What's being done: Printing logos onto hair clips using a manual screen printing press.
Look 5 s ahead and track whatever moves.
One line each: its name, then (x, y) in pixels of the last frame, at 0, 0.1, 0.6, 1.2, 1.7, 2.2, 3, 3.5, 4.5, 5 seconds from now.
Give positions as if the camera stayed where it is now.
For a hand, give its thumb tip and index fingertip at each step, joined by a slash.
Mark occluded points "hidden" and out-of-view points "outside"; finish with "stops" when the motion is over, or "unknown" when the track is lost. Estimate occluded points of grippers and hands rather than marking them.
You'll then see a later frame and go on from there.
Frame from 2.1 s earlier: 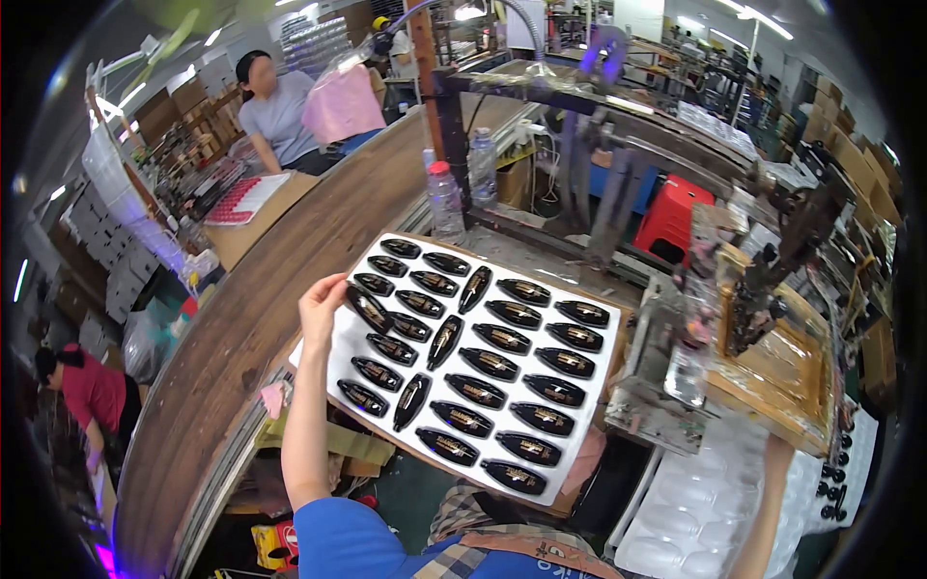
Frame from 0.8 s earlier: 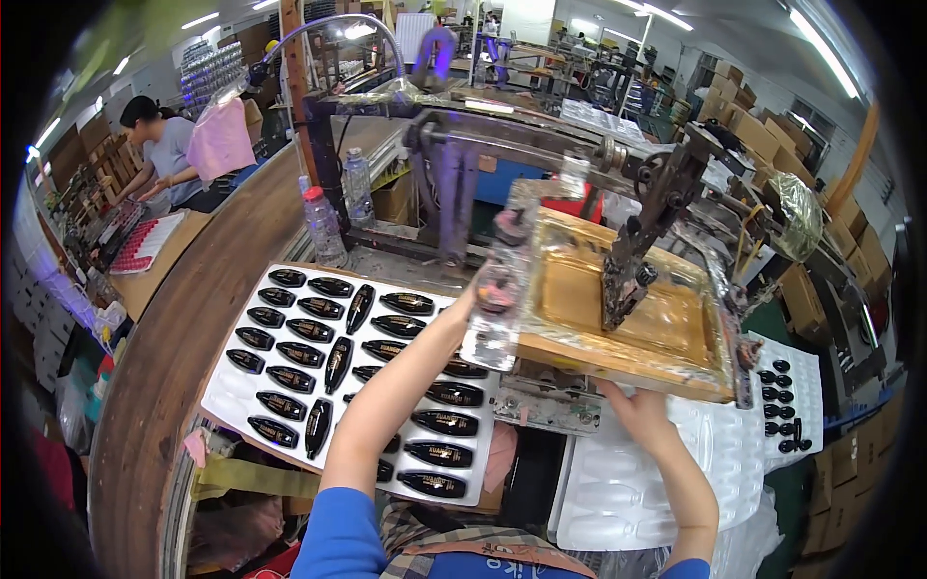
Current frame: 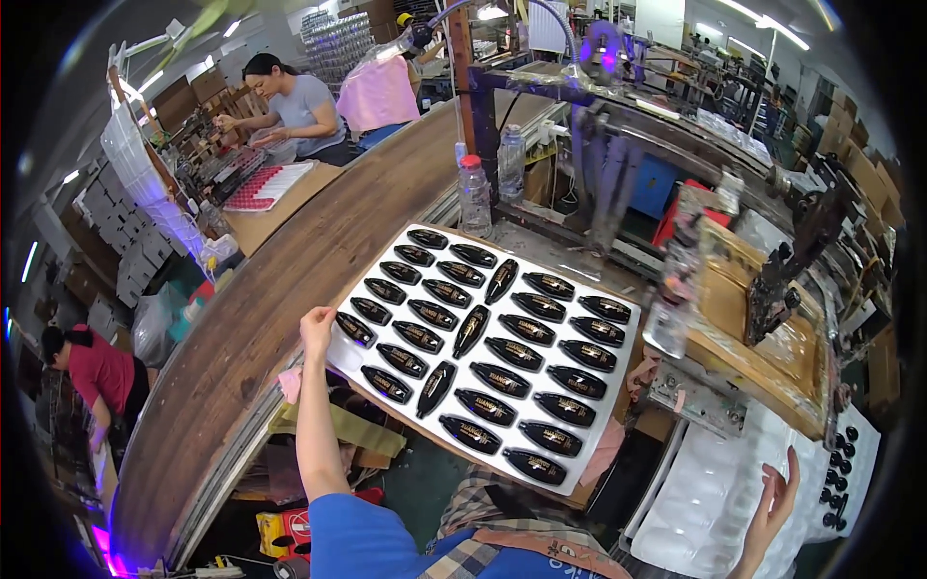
white molded plastic tray: (478, 352) (478, 352) (478, 352) (478, 352) (478, 352) (478, 352) (478, 352) (468, 345) (299, 326) (233, 344)
glossy black oval clip: hidden hidden hidden (739, 486) (626, 508) (521, 484) (315, 336) (145, 361) stops
left hand: (331, 310)/(331, 310) (331, 308)/(331, 310) (649, 314)/(654, 298) (657, 360)/(660, 347) (584, 426)/(577, 425) (493, 408)/(490, 411) (326, 334)/(324, 337) (317, 340)/(329, 341) (210, 383)/(216, 380) (187, 443)/(191, 439)
right hand: (774, 480)/(792, 453) (773, 492)/(791, 465) (714, 522)/(714, 510) (644, 514)/(686, 476) (587, 519)/(615, 498) (538, 492)/(550, 472) (573, 513)/(558, 507) (579, 488)/(580, 478) (428, 374)/(420, 369) (336, 335)/(333, 334)

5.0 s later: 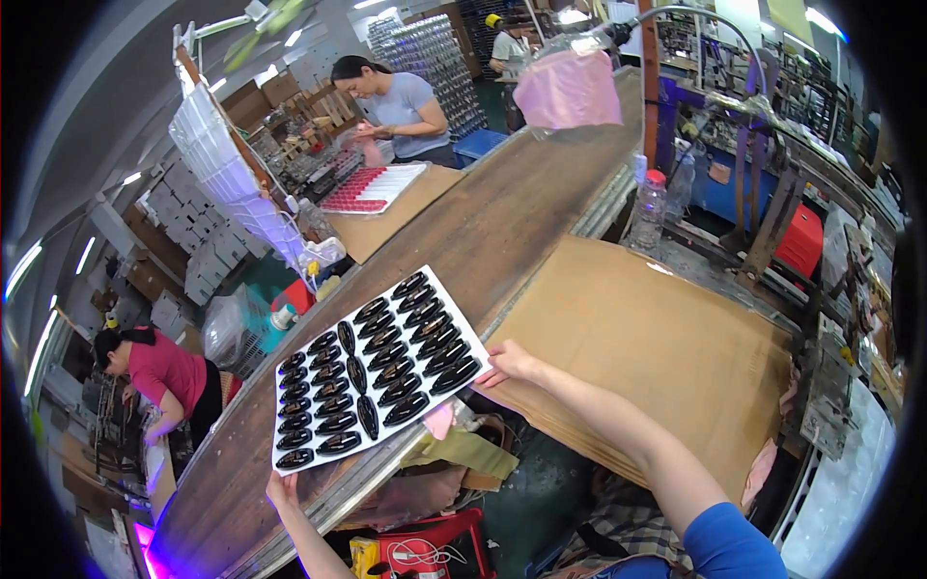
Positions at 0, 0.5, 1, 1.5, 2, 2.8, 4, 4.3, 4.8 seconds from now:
white molded plastic tray: (368, 372) (374, 332) (368, 334) (400, 429) stops
white molded plastic tray: (847, 485) (847, 485) (847, 485) (847, 485) (847, 485) hidden (590, 356) (564, 375) (648, 390)
glossy black oval clip: hidden hidden hidden hidden hidden (795, 533) (792, 537) (784, 532) (812, 473)
left hand: (275, 467)/(280, 462) (325, 453)/(328, 449) (335, 453)/(336, 449) (349, 454)/(355, 456) (707, 505)/(701, 511) (743, 544)/(737, 547) (491, 458)/(483, 428) (462, 459)/(464, 442) (583, 455)/(575, 437)
right hand: (490, 359)/(482, 357) (505, 320)/(502, 311) (628, 436)/(615, 435) (674, 483)/(658, 479) (767, 568)/(758, 564) unknown

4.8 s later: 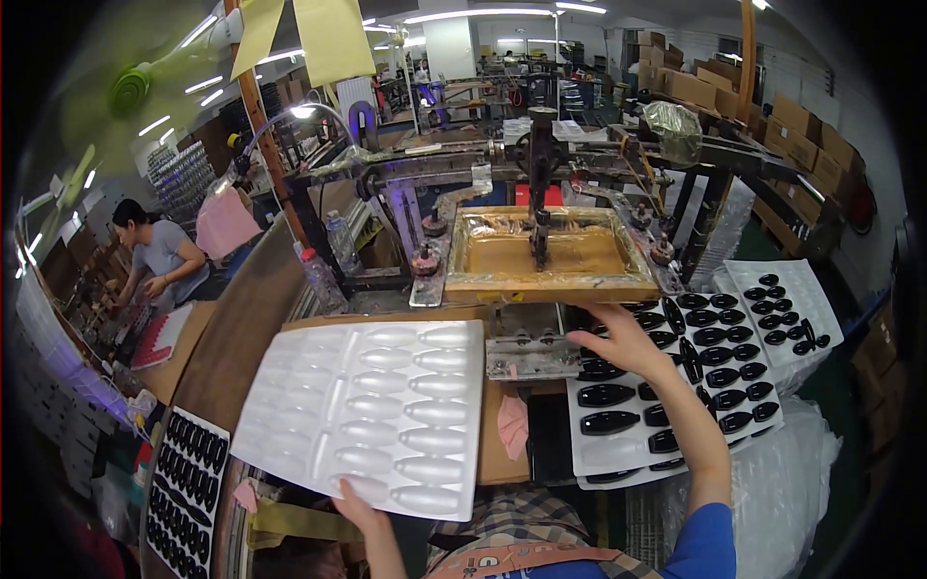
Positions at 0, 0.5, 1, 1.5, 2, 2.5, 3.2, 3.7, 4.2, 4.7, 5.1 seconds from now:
glossy black oval clip: (579, 395) (548, 330) hidden hidden hidden (444, 299) (449, 328) (453, 328) stops
glossy black oval clip: (608, 423) (608, 423) (602, 424) (634, 399) (643, 336) hidden hidden hidden hidden (441, 326) (449, 332)
glossy black oval clip: (605, 394) (605, 394) (605, 394) (605, 394) (605, 394) (605, 394) (601, 396) (648, 353) hidden hidden hidden
left hand: (344, 481)/(337, 471) (405, 496)/(410, 507) (480, 442)/(463, 407) (471, 422)/(461, 393) (498, 292)/(500, 276) (417, 278)/(423, 274) (440, 313)/(434, 332) (461, 292)/(457, 297) (484, 269)/(488, 260) (417, 310)/(420, 309) (423, 318)/(428, 318)
right hand: (573, 338)/(574, 299) (544, 339)/(545, 324) (612, 412)/(613, 397) (629, 415)/(639, 389) (629, 348)/(636, 311) (530, 343)/(534, 320) (610, 409)/(614, 385) (641, 372)/(648, 328) (559, 332)/(565, 310) (540, 323)/(536, 285) (536, 320)/(532, 288)

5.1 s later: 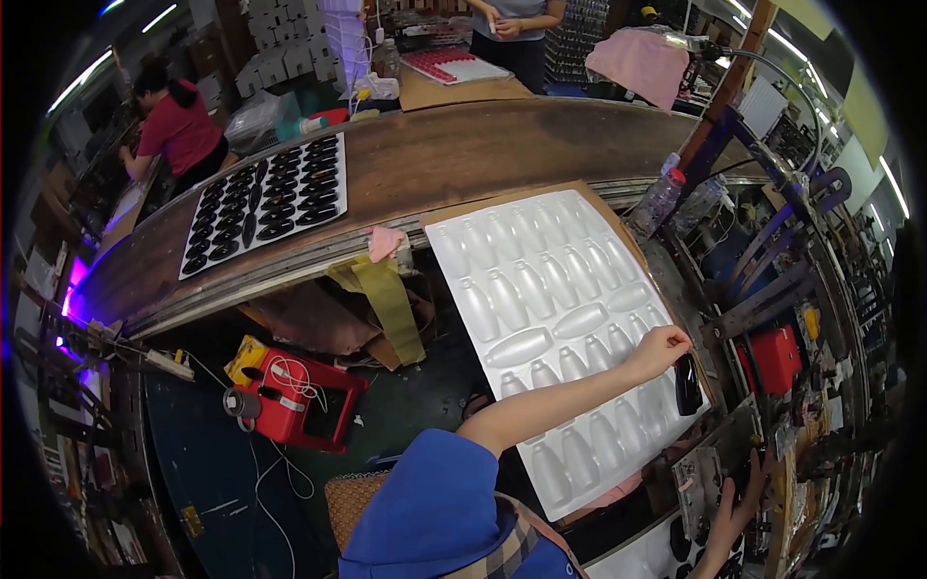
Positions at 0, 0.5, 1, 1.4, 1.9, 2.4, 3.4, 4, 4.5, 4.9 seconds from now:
glossy black oval clip: (685, 379) (753, 417) (732, 413) (745, 423) stops
glossy black oval clip: hidden (739, 492) hidden hidden hidden (746, 370) (731, 435) stops
glossy black oval clip: (686, 544) (686, 544) (686, 544) (677, 538) (726, 564) hidden hidden (744, 360) (639, 430) (639, 432)
glossy black oval clip: (720, 532) (720, 532) (720, 532) (720, 532) (720, 532) (714, 536) (703, 543) hidden hidden hidden
left hand: (688, 344)/(688, 347) (672, 354)/(674, 354) (660, 368)/(663, 364) (663, 368)/(665, 359) (754, 408)/(762, 397) (710, 326)/(709, 327) (700, 379)/(704, 365) (739, 338)/(738, 338) (636, 395)/(627, 398) (641, 391)/(622, 386)
right hand: (734, 476)/(758, 453) (716, 504)/(742, 493) (703, 564)/(729, 551) (666, 553)/(692, 543) (713, 561)/(749, 547) (720, 486)/(739, 471) (687, 552)/(713, 540) (711, 488)/(737, 471) (707, 531)/(712, 523) (717, 526)/(730, 517)

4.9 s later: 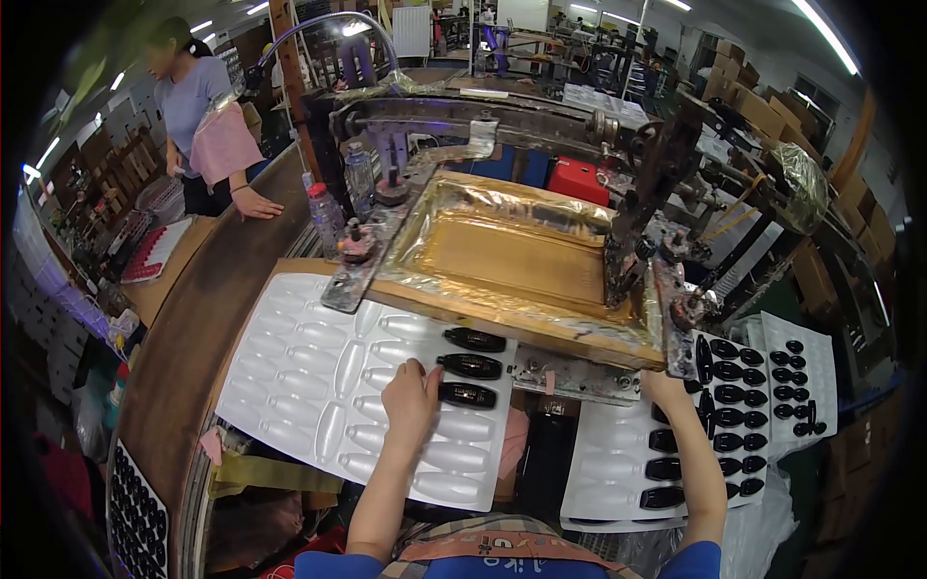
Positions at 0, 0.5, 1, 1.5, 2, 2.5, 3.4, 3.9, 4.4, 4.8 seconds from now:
glossy black oval clip: hidden hidden (436, 376) (458, 418) stops
glossy black oval clip: hidden (666, 378) hidden hidden hidden hidden (449, 450) stops
glossy black oval clip: (663, 496) (663, 496) (663, 496) (663, 496) (663, 496) (663, 496) (663, 496) (658, 497) (707, 420) hidden
left hand: (436, 367)/(422, 378) (543, 280)/(544, 261) (397, 356)/(393, 338) (427, 410)/(424, 402) (419, 420)/(417, 406) (524, 323)/(524, 312) (412, 442)/(413, 433) (419, 452)/(418, 445) (471, 320)/(479, 306) (527, 257)/(528, 244)
right hand: (641, 360)/(644, 343) (642, 382)/(655, 345) (571, 365)/(577, 338) (648, 367)/(649, 348) (648, 356)/(650, 340) (652, 369)/(656, 350) (581, 390)/(590, 348) (653, 515)/(662, 494) (694, 439)/(715, 402) (595, 368)/(608, 337)

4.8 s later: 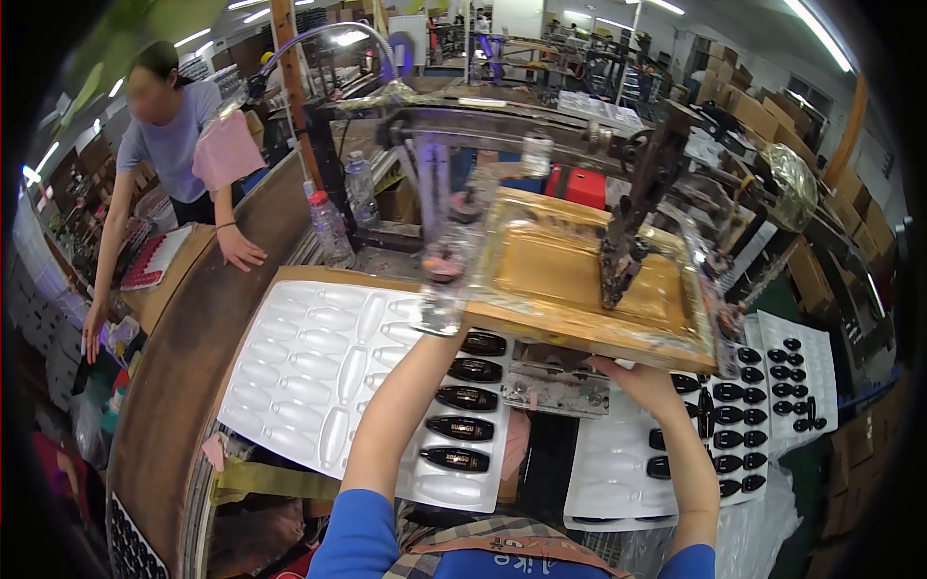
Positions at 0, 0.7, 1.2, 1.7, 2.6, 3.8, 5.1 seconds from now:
glossy black oval clip: (660, 468) (661, 471) (673, 437) (685, 397) hidden hidden (408, 356)
left hand: (526, 262)/(527, 250) (394, 290)/(391, 292) (403, 287)/(396, 278) (546, 291)/(550, 274) (381, 318)/(381, 309) (503, 266)/(507, 256) (380, 336)/(374, 349)
right hand: (595, 368)/(606, 338) (665, 446)/(665, 427) (682, 464)/(695, 436) (676, 423)/(695, 376) (637, 386)/(648, 359) (583, 364)/(595, 334) (683, 427)/(693, 397)

